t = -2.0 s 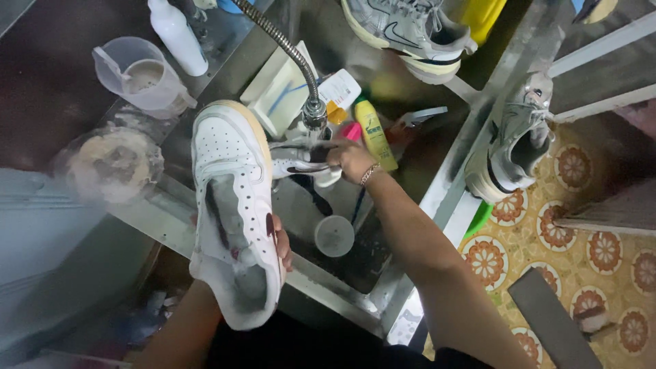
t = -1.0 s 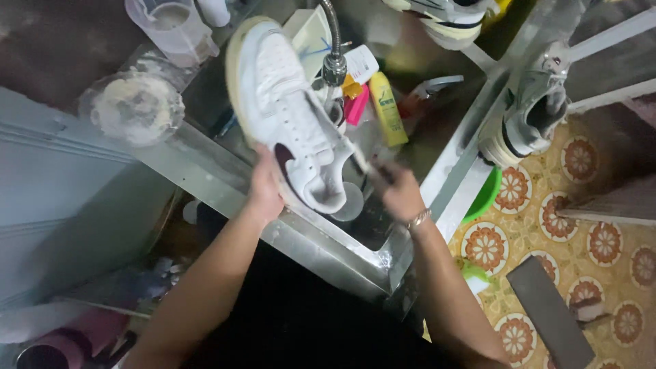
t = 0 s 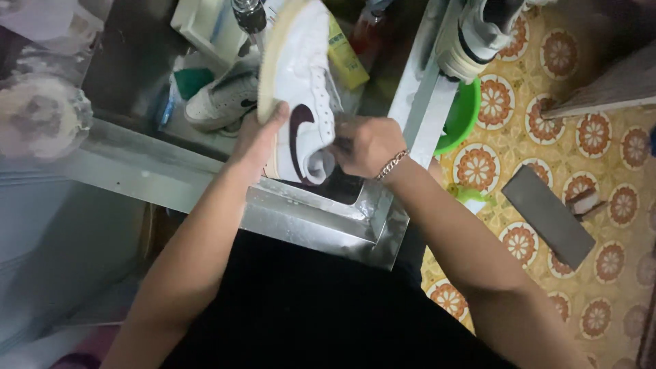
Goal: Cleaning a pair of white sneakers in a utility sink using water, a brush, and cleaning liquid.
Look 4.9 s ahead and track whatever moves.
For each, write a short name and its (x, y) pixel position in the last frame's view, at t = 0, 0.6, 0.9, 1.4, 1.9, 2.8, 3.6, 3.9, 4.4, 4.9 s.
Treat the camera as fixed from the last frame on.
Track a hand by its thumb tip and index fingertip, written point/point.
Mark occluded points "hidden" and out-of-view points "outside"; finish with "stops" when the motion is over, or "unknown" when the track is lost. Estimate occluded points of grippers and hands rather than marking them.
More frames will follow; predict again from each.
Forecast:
white sneaker with dark swoosh: (299, 92) (299, 94) (312, 98) (305, 93) (304, 94) (307, 97) (269, 76) (279, 89) (314, 94) (289, 64)
small white scrub brush: (330, 154) hidden hidden hidden (330, 167) (335, 170) (337, 138) hidden hidden hidden
left hand: (288, 107)/(290, 111) (287, 107)/(294, 112) (294, 110)/(299, 109) (289, 111)/(296, 111) (292, 117)/(294, 108) (305, 127)/(301, 111) (251, 106)/(246, 97) (231, 92)/(279, 91) (238, 82)/(256, 99) (248, 59)/(216, 58)
right hand: (323, 162)/(322, 156) (323, 163)/(325, 153) (329, 164)/(333, 157) (331, 161)/(334, 155) (332, 164)/(334, 159) (341, 178)/(337, 174) (344, 143)/(346, 136) (330, 125)/(321, 116) (325, 84)/(319, 91) (303, 55)/(295, 56)

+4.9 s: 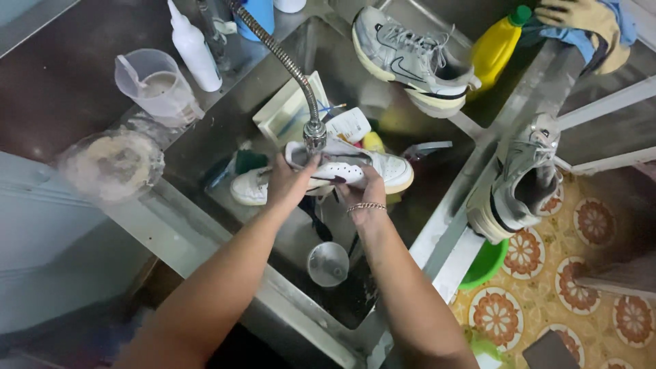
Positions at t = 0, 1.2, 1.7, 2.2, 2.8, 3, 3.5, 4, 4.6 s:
white sneaker with dark swoosh: (348, 169) (363, 168) (365, 167) (367, 167) (380, 163) (388, 161) (385, 168) (400, 166) (383, 158)
flexible chrome faucet spout: (315, 132) (315, 132) (315, 132) (315, 132) (315, 132) (315, 132) (315, 132) (315, 132) (340, 117)
left hand: (319, 160)/(292, 148) (332, 172)/(313, 136) (322, 161)/(310, 136) (308, 142)/(307, 152) (321, 156)/(314, 166) (319, 162)/(319, 159) (324, 145)/(340, 144) (302, 122)/(327, 130) (325, 122)/(338, 118)
right hand: (362, 165)/(355, 162) (361, 177)/(356, 175) (365, 175)/(356, 172) (370, 174)/(361, 168) (388, 171)/(382, 169) (397, 170)/(396, 165) (401, 169)/(426, 163) (413, 175)/(412, 152) (394, 166)/(406, 151)

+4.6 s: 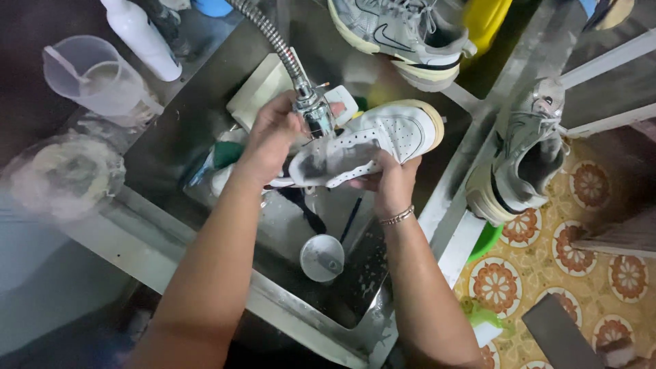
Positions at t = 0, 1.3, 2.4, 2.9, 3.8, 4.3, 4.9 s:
white sneaker with dark swoosh: (367, 146) (312, 172) (320, 162) (327, 155) (336, 152) (339, 148) (341, 149)
flexible chrome faucet spout: (313, 107) (310, 110) (308, 110) (308, 111) (297, 117) (289, 120) (289, 120)
left hand: (295, 114)/(311, 107) (299, 124)/(309, 114) (305, 129)/(307, 106) (307, 131)/(308, 110) (295, 139)/(292, 109) (288, 152)/(278, 138) (283, 132)/(278, 141)
right hand: (379, 154)/(392, 135) (327, 157)/(326, 156) (334, 151)/(344, 144) (343, 147)/(344, 141) (351, 140)/(347, 141) (355, 146)/(348, 144) (361, 153)/(352, 151)

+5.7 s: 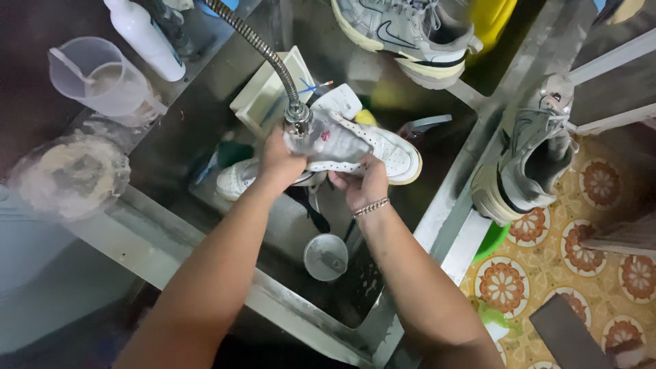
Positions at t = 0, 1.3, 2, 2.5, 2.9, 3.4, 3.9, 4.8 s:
white sneaker with dark swoosh: (351, 149) (378, 134) (387, 133) (315, 161) (289, 142) (290, 135) (280, 123) (280, 118)
left hand: (304, 152)/(292, 124) (317, 137)/(326, 136) (351, 195)/(329, 111) (298, 166)/(305, 176) (277, 144)/(284, 148) (274, 152)/(276, 155) (264, 141)/(254, 126) (264, 137)/(256, 128)
right hand: (362, 156)/(354, 152) (389, 150)/(423, 133) (400, 141)/(430, 126) (324, 144)/(330, 129) (304, 168)/(312, 130) (306, 170)/(309, 135) (296, 154)/(293, 152) (301, 139)/(300, 149)

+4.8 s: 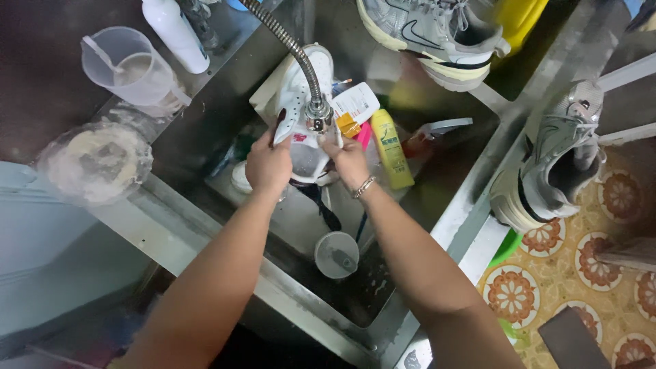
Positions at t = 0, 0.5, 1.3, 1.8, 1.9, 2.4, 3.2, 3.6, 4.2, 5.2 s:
white sneaker with dark swoosh: (305, 118) (325, 133) (324, 137) (360, 122) (362, 127) (407, 105) (293, 170) (395, 272) (505, 334) hidden
left hand: (291, 137)/(282, 127) (304, 141)/(308, 143) (317, 141)/(316, 126) (324, 146)/(331, 151) (329, 152)/(336, 153) (355, 172)/(362, 158) (313, 145)/(333, 134) (376, 195)/(389, 171) (462, 302)/(448, 217) (473, 299)/(480, 225)
right hand: (325, 140)/(323, 150) (326, 140)/(324, 140) (322, 148)/(337, 137) (350, 143)/(373, 126) (356, 145)/(372, 125) (383, 144)/(441, 126) (340, 249)/(370, 207) outside/(425, 302) outside/(493, 359) (574, 298)/(594, 291)

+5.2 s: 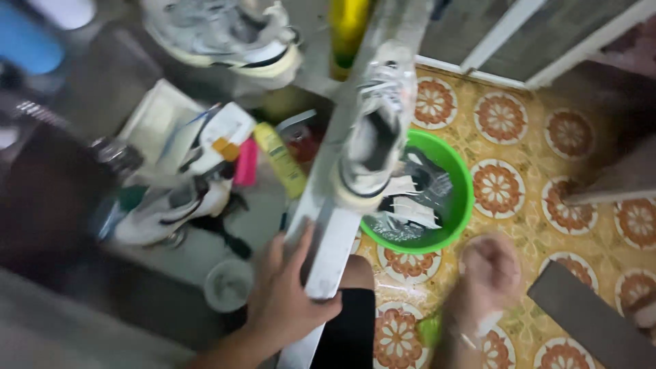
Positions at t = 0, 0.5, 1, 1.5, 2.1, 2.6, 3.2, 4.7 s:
blue-handled paintbrush: (283, 220) (283, 220) (283, 220) hidden hidden (292, 270) (268, 276) (225, 240)
clear plastic measuring cup: outside outside outside outside outside outside outside (30, 311)
left hand: (333, 297)/(302, 218) (312, 274)/(259, 217) (74, 321)/(66, 305) (2, 301)/(4, 305) outside outside outside (82, 324)/(61, 350)

